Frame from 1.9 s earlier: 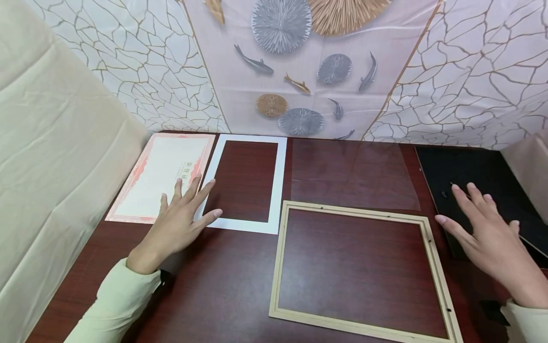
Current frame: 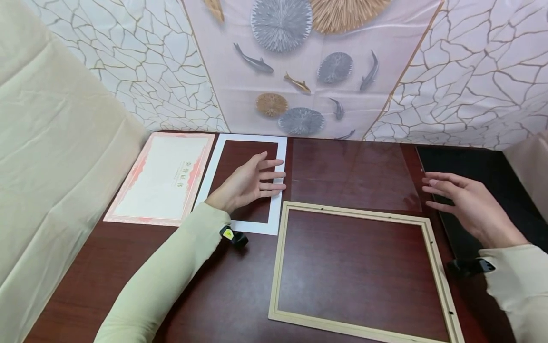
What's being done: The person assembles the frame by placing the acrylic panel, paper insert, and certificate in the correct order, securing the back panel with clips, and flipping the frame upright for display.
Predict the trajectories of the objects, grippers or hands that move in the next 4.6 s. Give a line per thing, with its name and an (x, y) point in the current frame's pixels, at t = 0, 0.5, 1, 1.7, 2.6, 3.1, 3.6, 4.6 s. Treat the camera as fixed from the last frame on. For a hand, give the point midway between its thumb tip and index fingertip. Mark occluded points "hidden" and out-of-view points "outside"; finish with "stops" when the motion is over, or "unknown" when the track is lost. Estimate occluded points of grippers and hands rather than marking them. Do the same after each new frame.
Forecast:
clear acrylic panel: (352, 172) (352, 172) (353, 173) (356, 172) (361, 175) (362, 181) (363, 193) (363, 213)
left hand: (280, 158) (286, 157) (286, 157) (286, 156) (288, 155) (290, 160) (295, 165) (293, 193)

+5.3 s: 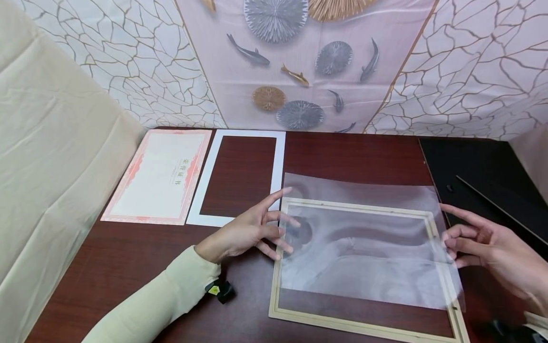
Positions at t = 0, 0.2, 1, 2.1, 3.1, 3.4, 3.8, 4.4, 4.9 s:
clear acrylic panel: (366, 237) (366, 241) (363, 261) stops
left hand: (293, 209) (293, 212) (294, 226) (296, 230) (296, 231) (295, 232) (291, 232) (296, 242) (299, 271)
right hand: (449, 222) (447, 226) (450, 244) (448, 250) (450, 250) (450, 250) (449, 250) (444, 255) (433, 275)

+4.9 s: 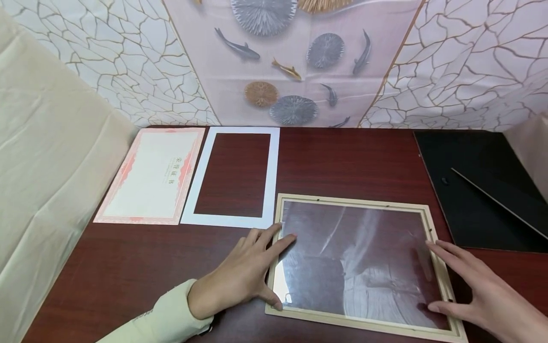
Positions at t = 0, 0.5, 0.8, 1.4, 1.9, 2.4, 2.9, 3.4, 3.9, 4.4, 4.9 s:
clear acrylic panel: (357, 260) (357, 260) (359, 254) (355, 224) (353, 207) (351, 196) stops
wooden picture frame: (358, 258) (358, 258) (360, 253) (356, 224) (353, 207) (352, 196) stops
left hand: (295, 268) (295, 276) (294, 269) (297, 240) (294, 227) (294, 217) (291, 215) (275, 218) (263, 218) (264, 216) (260, 214)
right hand: (429, 269) (430, 276) (429, 273) (430, 244) (417, 235) (416, 219) stops

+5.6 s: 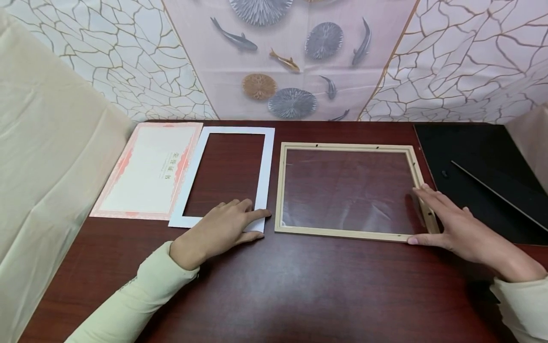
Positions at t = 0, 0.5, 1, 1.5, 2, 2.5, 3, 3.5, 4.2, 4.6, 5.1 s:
white paper mat border: (226, 175) (225, 176) (232, 168) (267, 165) (307, 165) (332, 175) (343, 181) (349, 184) stops
left hand: (273, 224) (275, 224) (267, 230) (270, 243) (278, 234) (285, 226) (288, 223) (294, 224) stops

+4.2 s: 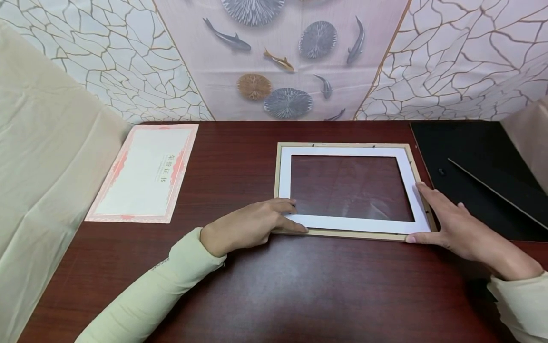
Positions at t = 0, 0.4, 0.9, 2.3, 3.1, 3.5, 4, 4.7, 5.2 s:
left hand: (292, 226) (294, 226) (294, 224) (277, 217) (217, 205) (195, 205) (166, 197) (145, 196) (146, 196)

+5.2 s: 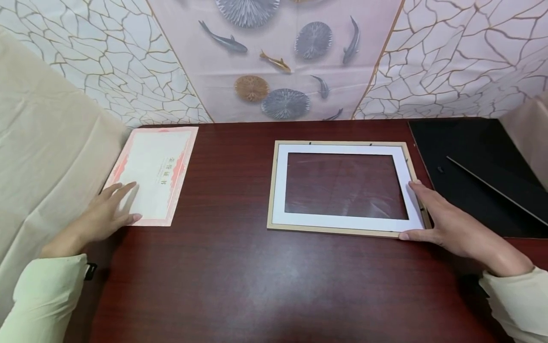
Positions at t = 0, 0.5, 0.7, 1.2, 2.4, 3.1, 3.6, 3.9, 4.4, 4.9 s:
pink-bordered certificate: (147, 174) (148, 174) (149, 174) (150, 175) (166, 174) (170, 175) (168, 164) (173, 163) (207, 154) (277, 150)
left hand: (145, 199) (145, 200) (145, 199) (147, 199) (136, 192) (128, 203) (126, 187) (132, 181) (164, 172) (225, 161)

